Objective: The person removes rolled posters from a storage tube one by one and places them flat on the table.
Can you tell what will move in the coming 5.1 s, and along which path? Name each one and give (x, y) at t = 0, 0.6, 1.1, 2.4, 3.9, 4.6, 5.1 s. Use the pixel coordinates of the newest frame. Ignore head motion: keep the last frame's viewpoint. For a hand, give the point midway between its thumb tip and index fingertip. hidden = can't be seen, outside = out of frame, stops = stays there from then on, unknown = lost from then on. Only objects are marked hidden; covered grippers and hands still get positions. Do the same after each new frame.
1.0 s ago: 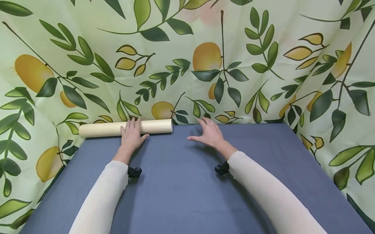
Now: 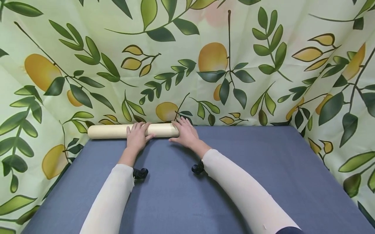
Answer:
beige cardboard storage tube: (135, 131) (139, 134) (146, 136) (174, 132) (180, 129) stops
left hand: (153, 129) (158, 131) (167, 134) (195, 131) (200, 128) (200, 128) unknown
right hand: (171, 130) (174, 132) (184, 134) (212, 132) (229, 128) stops

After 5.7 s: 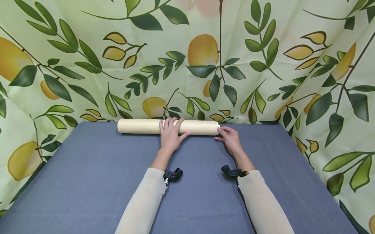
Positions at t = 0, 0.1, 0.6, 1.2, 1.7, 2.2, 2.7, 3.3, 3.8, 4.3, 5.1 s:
beige cardboard storage tube: (168, 127) (168, 127) (167, 126) (165, 127) (165, 127) (165, 127) (162, 126) (155, 126) stops
glossy purple photo poster with white back: (218, 128) (219, 128) (221, 128) (222, 128) (224, 128) (226, 128) (227, 128) (224, 128) (222, 128) (223, 128) (228, 129)
left hand: (189, 126) (189, 126) (188, 126) (187, 125) (187, 125) (187, 125) (183, 125) (175, 126) unknown
right hand: (219, 129) (220, 129) (224, 129) (229, 127) (234, 126) (239, 126) (242, 127) (244, 127) (244, 126) (242, 127) (254, 129)

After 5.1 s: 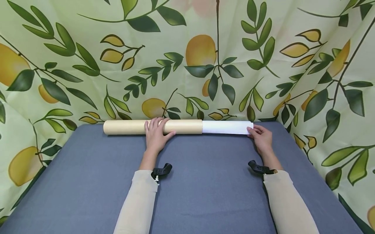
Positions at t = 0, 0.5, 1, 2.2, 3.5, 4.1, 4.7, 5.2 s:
beige cardboard storage tube: (153, 128) (153, 128) (152, 128) (156, 128) (175, 123) (185, 120) stops
glossy purple photo poster with white back: (227, 127) (234, 129) (241, 133) (252, 124) stops
right hand: (253, 127) (266, 130) (279, 137) (292, 138) stops

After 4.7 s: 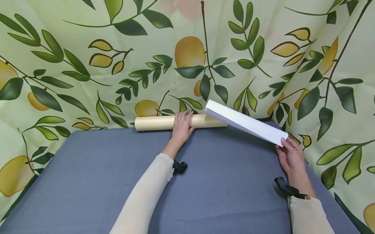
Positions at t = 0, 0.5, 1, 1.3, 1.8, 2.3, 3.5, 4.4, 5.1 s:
glossy purple photo poster with white back: (246, 124) (244, 124) (242, 126) (230, 130) (219, 136) (205, 139) (192, 134) stops
left hand: (195, 120) (176, 122) (171, 122) (173, 128) (182, 134) (194, 142) (184, 136) (189, 138) (186, 135)
right hand: (285, 137) (284, 137) (282, 137) (271, 138) (260, 138) (242, 135) (233, 127) (216, 133) (218, 133)

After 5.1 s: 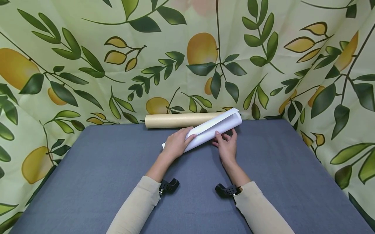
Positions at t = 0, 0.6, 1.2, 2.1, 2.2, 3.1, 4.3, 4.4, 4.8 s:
glossy purple photo poster with white back: (204, 133) (208, 131) (209, 129) (204, 132) (203, 132) (199, 134) (198, 140) stops
left hand: (196, 132) (199, 131) (196, 128) (188, 129) (187, 129) (176, 128) (180, 138) stops
right hand: (228, 130) (225, 125) (229, 124) (227, 126) (227, 127) (226, 133) (224, 133) (223, 135) (223, 137)

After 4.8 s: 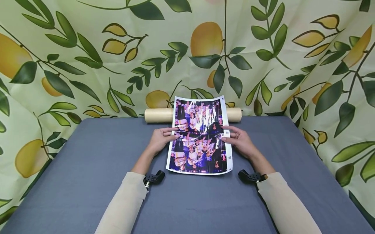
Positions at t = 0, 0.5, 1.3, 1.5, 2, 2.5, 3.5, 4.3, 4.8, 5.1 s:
left hand: (180, 133) (178, 133) (177, 132) (177, 132) (175, 130) (175, 132) (181, 146) (180, 143) (179, 142) (177, 139)
right hand: (224, 134) (225, 133) (226, 132) (226, 132) (226, 136) (224, 140) (226, 145) (226, 144) (227, 144) (225, 151)

